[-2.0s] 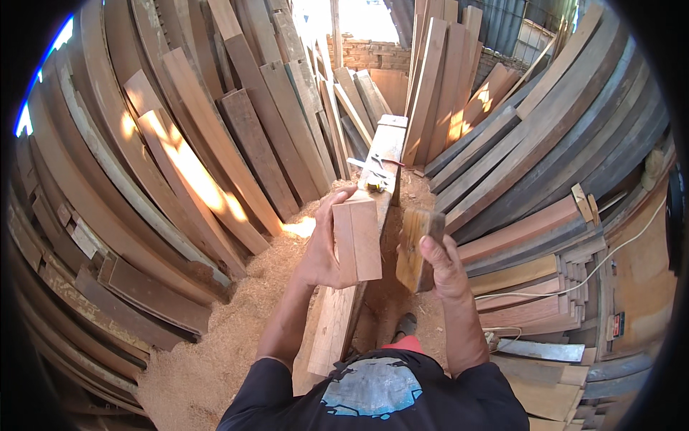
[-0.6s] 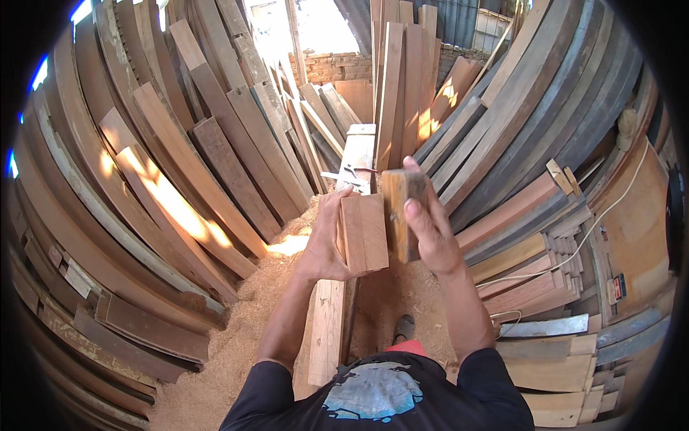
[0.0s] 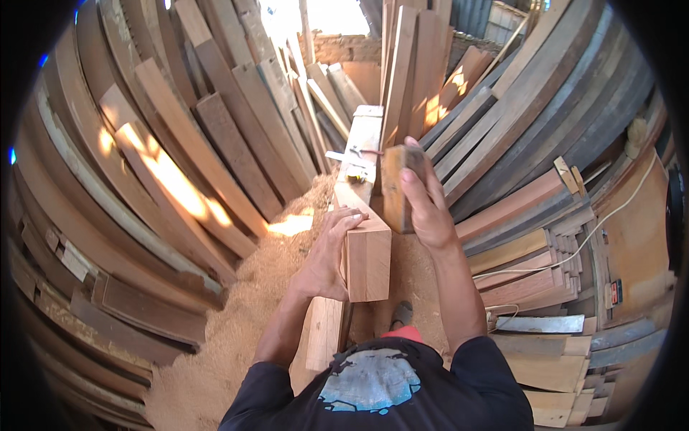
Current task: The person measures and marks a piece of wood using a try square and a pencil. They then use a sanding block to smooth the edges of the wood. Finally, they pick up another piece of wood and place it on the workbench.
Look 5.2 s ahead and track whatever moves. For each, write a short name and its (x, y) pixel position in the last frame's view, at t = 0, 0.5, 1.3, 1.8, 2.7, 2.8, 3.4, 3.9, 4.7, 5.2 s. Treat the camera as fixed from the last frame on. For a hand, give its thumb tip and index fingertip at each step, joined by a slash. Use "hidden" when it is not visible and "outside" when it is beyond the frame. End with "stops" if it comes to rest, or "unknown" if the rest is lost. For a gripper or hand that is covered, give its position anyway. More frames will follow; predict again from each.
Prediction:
smooth pinkish-brown wooden plank: (364, 239) (341, 258) (327, 282) (322, 281) (327, 262) (329, 257) (338, 239) (333, 246) (376, 279) (449, 349)
small yellowish sanding block: (402, 189) (380, 255) (360, 290) (346, 315) (377, 255) (381, 247) (361, 186) (361, 186) (361, 186) hidden
left hand: (366, 287)/(362, 216) (354, 320)/(344, 268) (342, 352)/(326, 317) (322, 369)/(315, 323) (328, 330)/(299, 311) (331, 318)/(299, 301) (336, 305)/(313, 298) (334, 304)/(313, 298) (346, 307)/(347, 291) (408, 330)/(412, 323)
right hand: (407, 168)/(405, 146) (398, 236)/(385, 219) (377, 267)/(360, 271) (355, 292)/(339, 295) (386, 258)/(376, 261) (386, 252)/(378, 255) (373, 212)/(374, 211) (409, 297)/(409, 300) (395, 308)/(392, 306) (452, 353)/(443, 345)

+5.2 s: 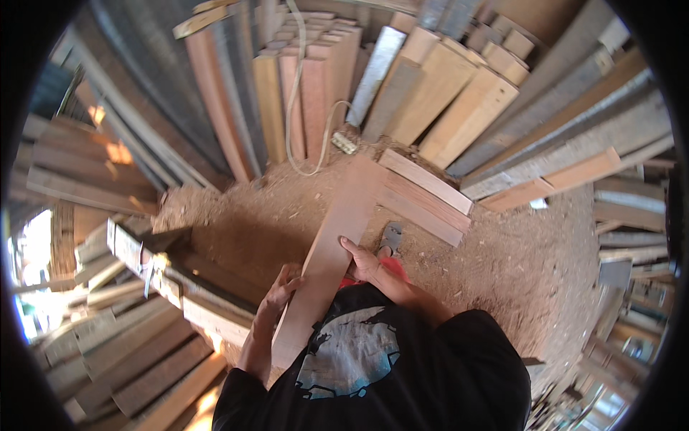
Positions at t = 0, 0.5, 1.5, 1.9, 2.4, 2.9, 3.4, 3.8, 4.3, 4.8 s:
smooth pinkish-brown wooden plank: (332, 253) (407, 238) (444, 188) stops
left hand: (304, 282)/(300, 270) (346, 261)/(330, 248) (351, 267)/(343, 263) (356, 237)/(350, 234) (326, 236)/(318, 239) (344, 237)/(336, 241) (354, 223)/(348, 225) (337, 242)/(331, 243) (332, 244)/(328, 239) (318, 259)/(313, 256)
right hand: (344, 238)/(335, 238) (434, 233)/(424, 232) (430, 242)/(426, 246) (433, 239)/(430, 243) (437, 260)/(437, 259) (437, 255)/(437, 260) (431, 271)/(433, 270) (440, 247)/(440, 249) (431, 236)/(433, 239) (406, 199)/(410, 203)

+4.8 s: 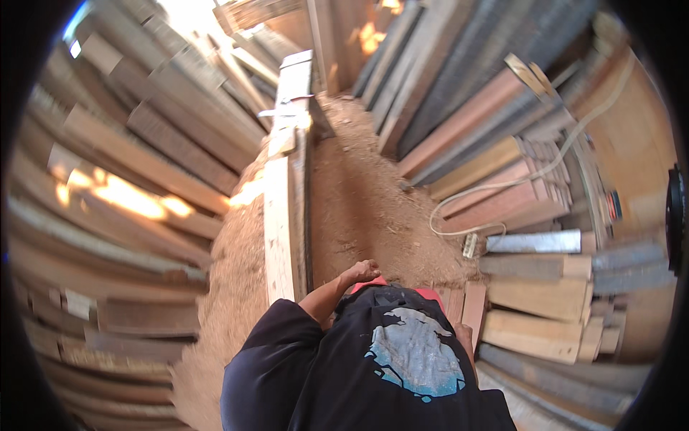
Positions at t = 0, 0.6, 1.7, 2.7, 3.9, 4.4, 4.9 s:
pale wooden plank with pencil marks: (280, 232) (280, 232) (269, 228) (271, 209) stops
left hand: (378, 274)/(375, 267) (323, 263)/(296, 252) (280, 243)/(266, 227) (280, 231)/(270, 221) (360, 233)/(353, 233) (405, 241)/(396, 242) (416, 237)/(406, 237)
right hand: (456, 320)/(453, 325) (455, 263)/(454, 268) (410, 227)/(411, 231) (409, 228)/(410, 236) (510, 215)/(520, 216) (515, 204)/(526, 199) (516, 204)/(530, 204)

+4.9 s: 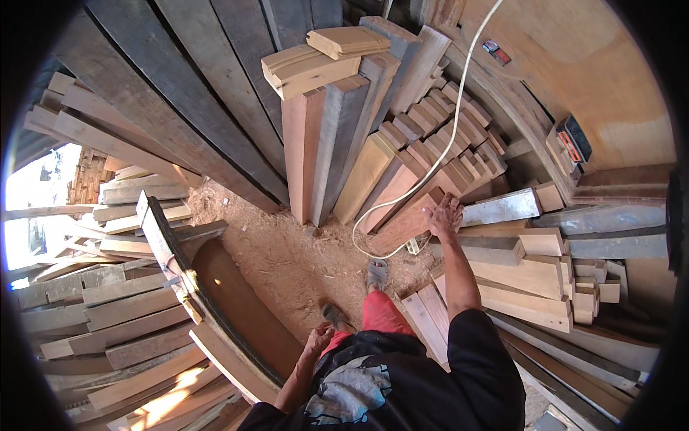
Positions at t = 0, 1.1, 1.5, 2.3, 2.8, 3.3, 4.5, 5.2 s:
reddish wooden plank with dark knots: (435, 200) (354, 280) (259, 325) (247, 405) (269, 400) (281, 388) (285, 372) (280, 374)
left hand: (333, 329)/(330, 323) (347, 308)/(328, 280) (274, 352)/(257, 312) (244, 430)/(234, 407) (258, 428)/(249, 406) (261, 427)/(253, 405) (262, 403)/(267, 399) (270, 400)/(274, 397)
right hand: (428, 211)/(448, 195) (367, 295)/(360, 270) (245, 394)/(220, 324) (288, 389)/(273, 371) (286, 383)/(286, 368) (295, 318)/(300, 311) (305, 303)/(314, 302) (303, 315)/(319, 311)

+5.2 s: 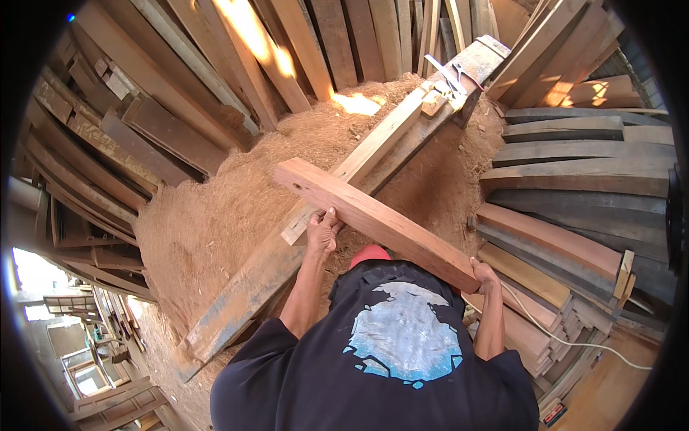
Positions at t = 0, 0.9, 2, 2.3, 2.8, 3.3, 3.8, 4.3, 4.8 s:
reddish wooden plank with dark knots: (379, 222) (364, 209) (390, 169) (391, 171) (391, 167) (381, 172) (379, 172) (383, 169) (386, 165)
left hand: (331, 207)/(329, 209) (358, 210)/(345, 201) (384, 205)/(364, 181) (393, 193)/(368, 171) (381, 203)/(362, 184) (370, 202)/(356, 181) (363, 183)/(351, 153) (365, 201)/(370, 163) (357, 186)/(345, 157)
right hand: (472, 255)/(465, 266) (459, 256)/(462, 255) (401, 181)/(385, 191) (404, 173)/(384, 187) (404, 169)/(385, 181) (400, 168)/(386, 177) (388, 165)/(385, 178) (388, 164)/(383, 179) (393, 159)/(401, 169)

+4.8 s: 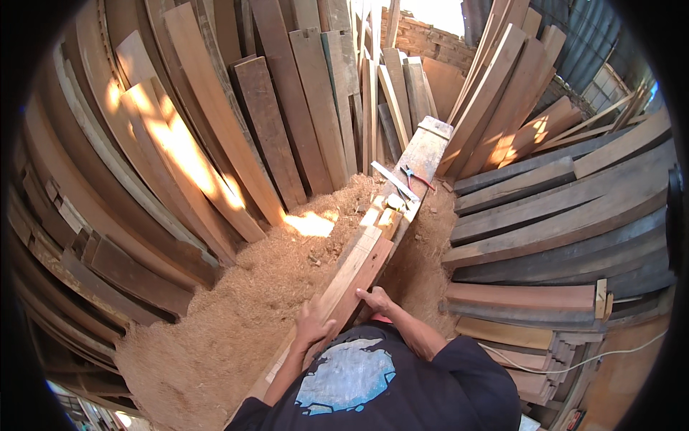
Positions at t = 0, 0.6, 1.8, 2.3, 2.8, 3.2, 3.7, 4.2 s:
reddish wooden plank with dark knots: (353, 296) (340, 321) (342, 317) stops
left hand: (331, 324)/(313, 298) (256, 397)/(261, 400) (280, 390)/(282, 386) (280, 390)/(282, 389) (275, 394)/(276, 391) (271, 388)/(269, 391) (347, 329)/(327, 293) (348, 330)/(332, 295)
right hand: (359, 289)/(368, 293) (385, 240)/(387, 230) (387, 229)/(385, 231) (389, 231)/(388, 235) (388, 235)/(385, 235) (388, 237)/(388, 231) (366, 300)/(331, 283) (364, 300)/(332, 290)

